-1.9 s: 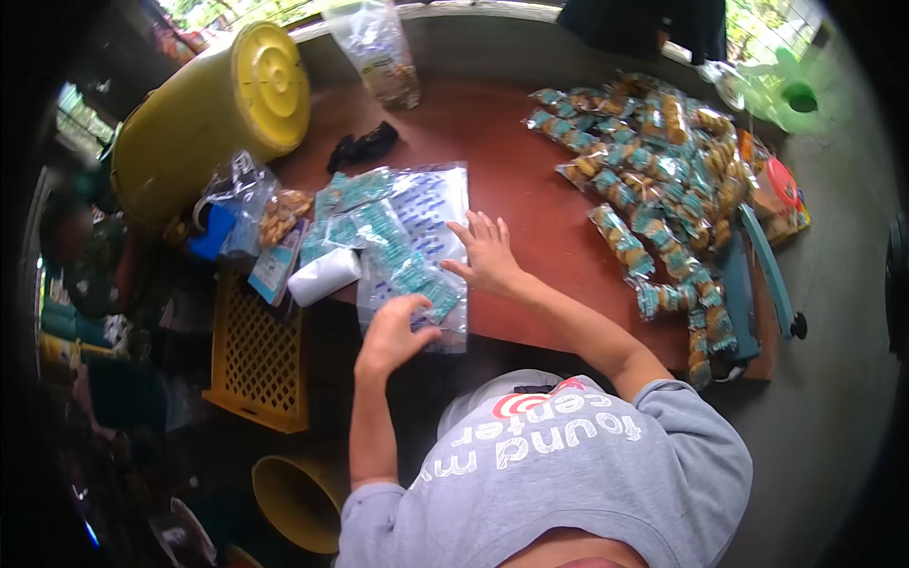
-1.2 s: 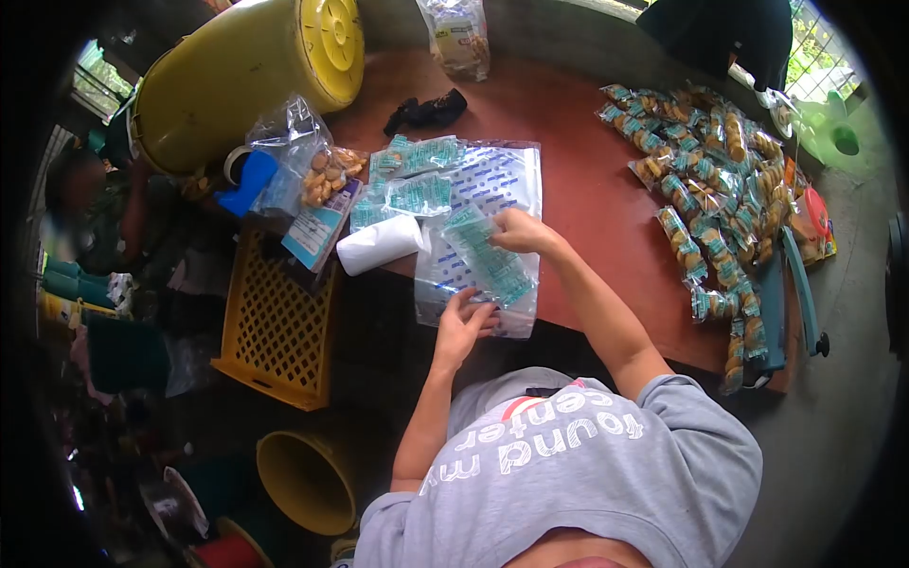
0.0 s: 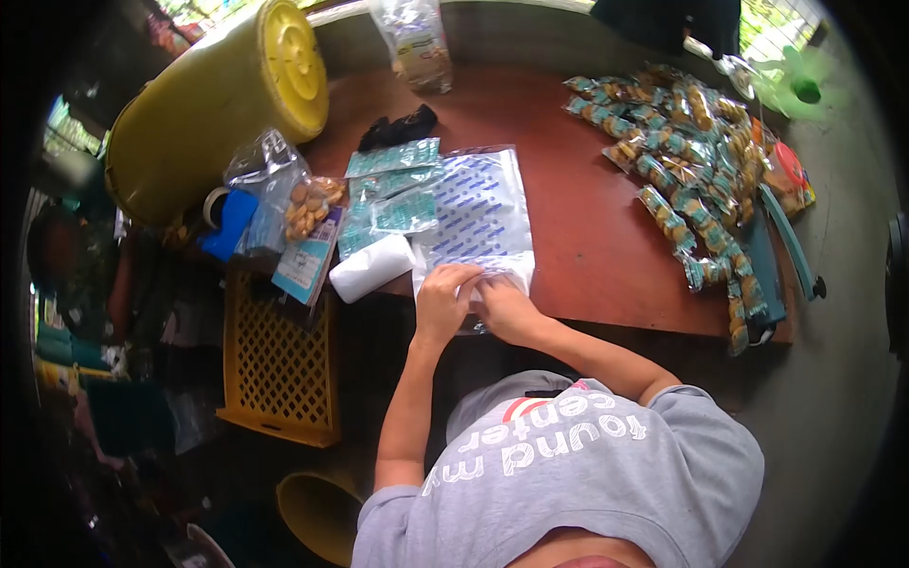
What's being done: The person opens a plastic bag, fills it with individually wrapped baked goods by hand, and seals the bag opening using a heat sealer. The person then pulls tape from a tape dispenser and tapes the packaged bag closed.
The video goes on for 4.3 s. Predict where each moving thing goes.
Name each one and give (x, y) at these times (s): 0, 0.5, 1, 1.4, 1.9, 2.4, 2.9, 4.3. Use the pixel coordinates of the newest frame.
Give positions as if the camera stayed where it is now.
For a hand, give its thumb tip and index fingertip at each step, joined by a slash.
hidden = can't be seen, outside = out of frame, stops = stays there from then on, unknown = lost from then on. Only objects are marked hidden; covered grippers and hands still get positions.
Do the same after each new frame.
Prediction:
clear plastic bag: hidden hidden hidden (489, 293) (487, 288) (509, 264) (693, 216) (704, 247)
left hand: (477, 283)/(480, 273) (472, 306)/(473, 289) (496, 300)/(488, 261) (476, 296)/(466, 268) (473, 276)/(469, 270) (521, 271)/(488, 236) (605, 212)/(598, 191) (677, 200)/(671, 215)
right hand: (473, 308)/(470, 289) (487, 301)/(491, 299) (492, 278)/(491, 272) (487, 277)/(484, 273) (495, 277)/(496, 277) (552, 213)/(537, 226) (724, 198)/(717, 195) (717, 191)/(706, 209)

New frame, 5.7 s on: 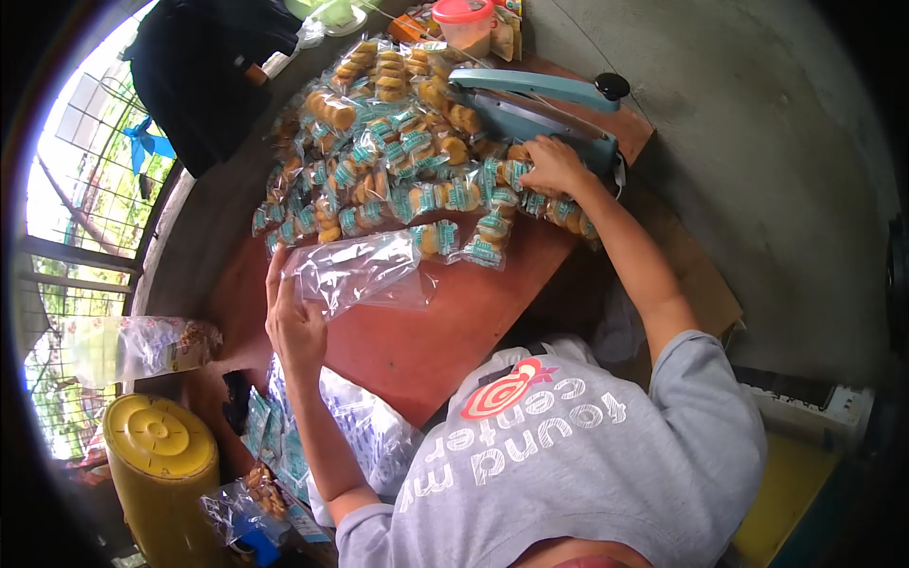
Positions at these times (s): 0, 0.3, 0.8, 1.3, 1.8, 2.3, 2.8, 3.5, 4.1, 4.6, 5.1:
clear plastic bag: (362, 273) (374, 279) (377, 299) (378, 280) (394, 277) (357, 327) (309, 342) (304, 346) (331, 328) (304, 348) (307, 350)
bunch of wrapped cookie packs: (547, 199) (543, 205) (557, 227) (514, 183) (329, 315) (319, 338) (312, 355) (308, 364) (312, 363) stops
bunch of wrapped cookie packs: hidden hidden (432, 213) (432, 213) (432, 213) (432, 213) (417, 201) (352, 226) (334, 328) (299, 356) (301, 358)
bunch of wrapped cookie packs: hidden hidden hidden hidden hidden hidden hidden hidden (343, 240) (367, 210) (369, 208)
left hand: (303, 305)/(297, 257) (317, 305)/(308, 253) (327, 325)/(322, 285) (325, 315)/(311, 259) (361, 317)/(339, 262) (392, 322)/(370, 243) (279, 384)/(232, 327) (269, 374)/(222, 324) (318, 362)/(279, 307) (285, 396)/(243, 354) (290, 397)/(248, 359)
right hand: (526, 179)/(527, 157) (526, 180)/(521, 155) (550, 246)/(547, 217) (532, 200)/(536, 163) (354, 315)/(332, 253) (360, 318)/(346, 301) (439, 220)/(441, 194) (370, 254)/(361, 208) (356, 350)/(321, 326) (365, 221)/(366, 206) (358, 229)/(351, 195)

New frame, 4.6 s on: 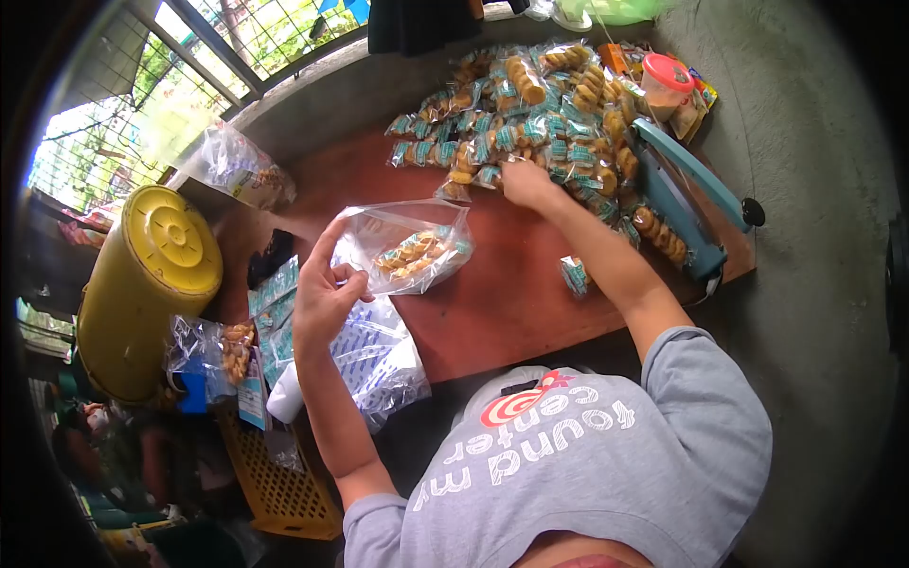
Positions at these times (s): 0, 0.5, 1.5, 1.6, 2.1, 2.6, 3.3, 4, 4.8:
clear plastic bag: (409, 248) (411, 252) (414, 279) (418, 279) (411, 261) (400, 275) (404, 272) (412, 265) (390, 262)
bunch of wrapped cookie packs: (504, 179) (508, 179) (386, 244) (386, 244) (398, 260) (389, 271) (390, 270) hidden hidden
bunch of wrapped cookie packs: (457, 180) (457, 180) (457, 180) (457, 180) (457, 180) (459, 176) (454, 188) (403, 267) (389, 257)
left hand: (362, 277)/(346, 216) (366, 281)/(346, 224) (371, 291)/(358, 231) (373, 290)/(361, 231) (377, 282)/(365, 213) (344, 312)/(325, 247) (347, 304)/(331, 238) (365, 292)/(357, 224) (341, 310)/(326, 248)
right hand: (499, 187)/(507, 175) (491, 189)/(502, 158) (414, 279)/(395, 223) (418, 277)/(398, 221) (413, 276)/(390, 251) (499, 178)/(489, 160) (470, 207)/(463, 163) (418, 278)/(392, 242) (411, 181)/(405, 143)

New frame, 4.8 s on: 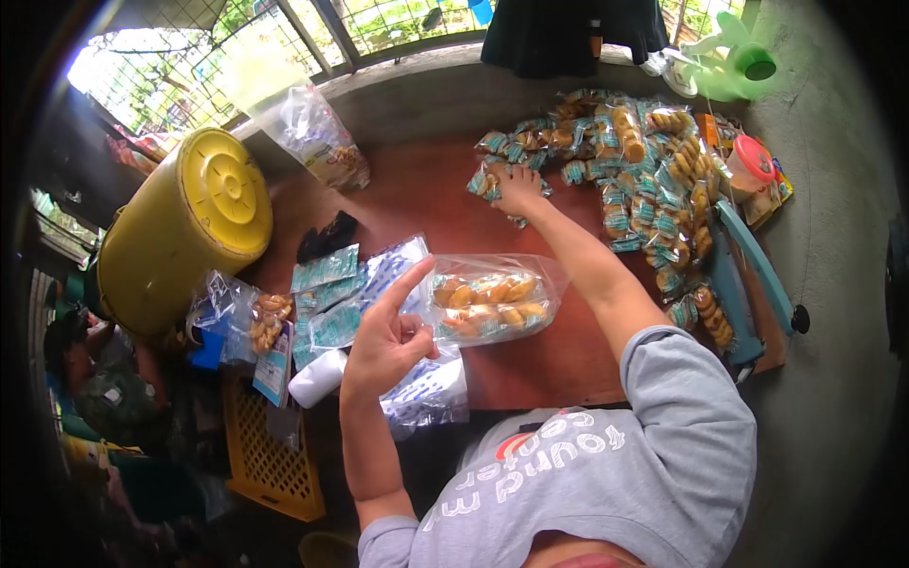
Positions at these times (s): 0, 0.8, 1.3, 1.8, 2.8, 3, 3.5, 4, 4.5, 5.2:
clear plastic bag: (490, 298) (495, 323) (491, 301) (582, 281) (581, 268) (582, 286) (600, 306) (603, 315) (671, 323) (697, 306)
bunch of wrapped cookie packs: (500, 185) (447, 268) (472, 281) hidden hidden hidden hidden hidden hidden hidden
left hand: (427, 333)/(424, 264) (452, 315)/(448, 260) (432, 304)/(450, 242) (492, 268)/(554, 239) (513, 231)/(563, 229) (521, 253)/(545, 257) (568, 269)/(571, 228) (590, 263)/(598, 266) (723, 239)/(714, 257) (743, 239)/(741, 240)
right hand: (494, 202)/(498, 163) (476, 322)/(456, 245) (521, 299)/(482, 248) (681, 270)/(686, 259) (647, 271)/(647, 266) (641, 278)/(638, 272) (673, 305)/(671, 297) (647, 310)/(640, 295) (762, 304)/(740, 296) (767, 306)/(757, 297)

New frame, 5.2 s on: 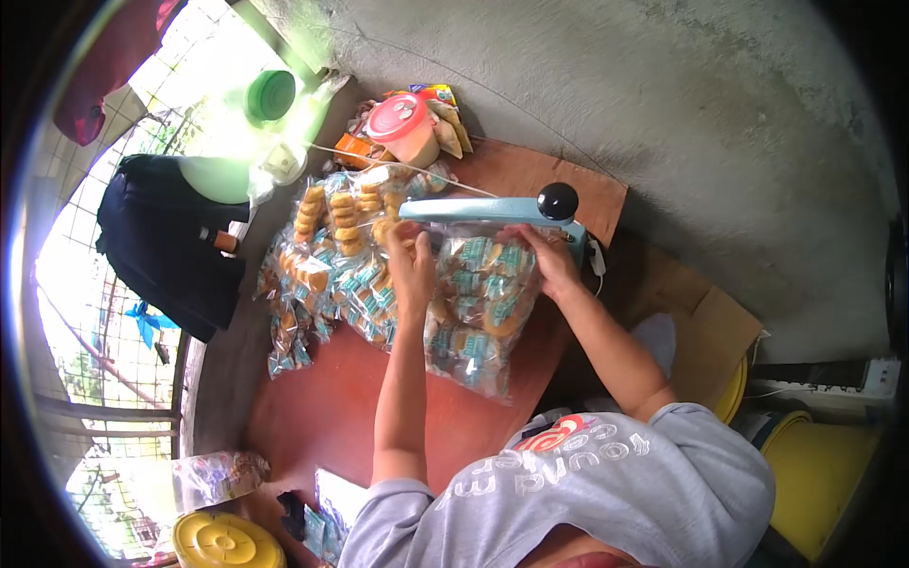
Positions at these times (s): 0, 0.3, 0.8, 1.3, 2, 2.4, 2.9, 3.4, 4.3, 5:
clear plastic bag: (480, 305) (472, 305) (468, 305) (473, 303) (470, 307) (470, 307) (472, 307) (471, 304) (670, 424) outside
left hand: (430, 227)/(434, 225) (499, 177)/(508, 170) (484, 212)/(491, 215) (483, 206)/(489, 207) (396, 294)/(385, 281) (429, 351)/(420, 342) (437, 344)/(437, 330) (438, 337)/(439, 322) (627, 465)/(628, 411) (695, 536)/(702, 531)
right hand: (524, 224)/(510, 229) (521, 224)/(505, 232) (518, 223)/(502, 229) (536, 181)/(526, 155) (544, 204)/(538, 190) (543, 203)/(538, 192) (542, 205)/(537, 194) (548, 208)/(541, 188) (658, 493)/(712, 440) outside

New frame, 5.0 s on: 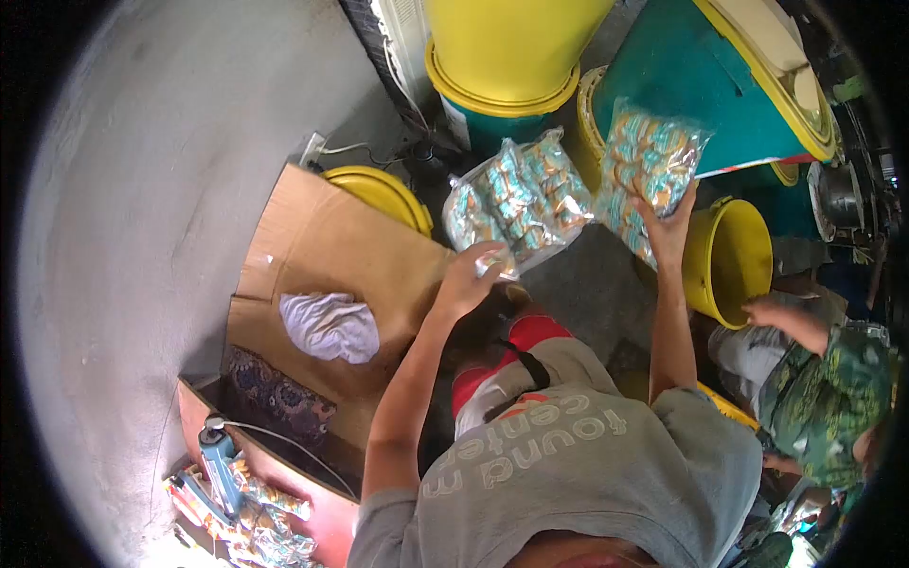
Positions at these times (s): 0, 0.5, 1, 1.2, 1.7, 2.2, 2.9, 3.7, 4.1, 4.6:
clear plastic bag: (649, 177) (656, 191) (582, 146) (576, 152) (575, 152) (562, 148) (572, 170) (566, 180) (565, 184) (568, 173)
left hand: (500, 265)/(500, 247) (586, 198)/(582, 179) (557, 203)/(556, 185) (551, 169)/(551, 161) (523, 140)/(521, 141) (533, 134)/(531, 134) (578, 160)/(577, 153) (588, 190)/(586, 170) (581, 200)/(584, 178) (520, 151)/(513, 128)
right hand: (638, 199)/(689, 176) (651, 213)/(687, 191) (587, 181)/(614, 149) (581, 187)/(606, 155) (582, 187)/(602, 155) (575, 179)/(582, 145) (572, 163)/(565, 157) (584, 184)/(581, 190) (588, 189)/(589, 193) (598, 186)/(599, 183)

